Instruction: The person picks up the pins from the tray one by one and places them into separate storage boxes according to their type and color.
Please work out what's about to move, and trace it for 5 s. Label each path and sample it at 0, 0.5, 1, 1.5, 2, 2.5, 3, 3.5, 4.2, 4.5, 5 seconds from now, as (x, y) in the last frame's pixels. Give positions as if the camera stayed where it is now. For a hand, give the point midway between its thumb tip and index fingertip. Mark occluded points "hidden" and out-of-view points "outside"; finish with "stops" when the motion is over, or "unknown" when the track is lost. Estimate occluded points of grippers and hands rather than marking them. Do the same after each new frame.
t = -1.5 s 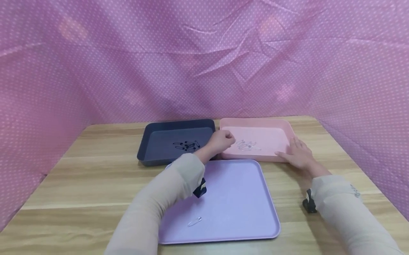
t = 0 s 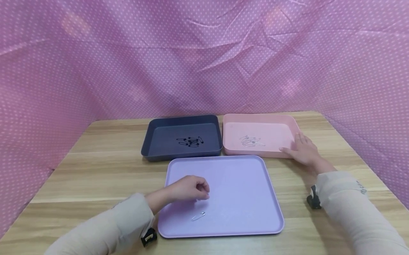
silver safety pin: (199, 216) (199, 216) (200, 217) (204, 211) (214, 185) (228, 165) (238, 147) (246, 137) hidden hidden hidden
left hand: (206, 195) (199, 210) (199, 217) (202, 211) (212, 184) (226, 167) (235, 147) (244, 137) (246, 137) (248, 137) (250, 138)

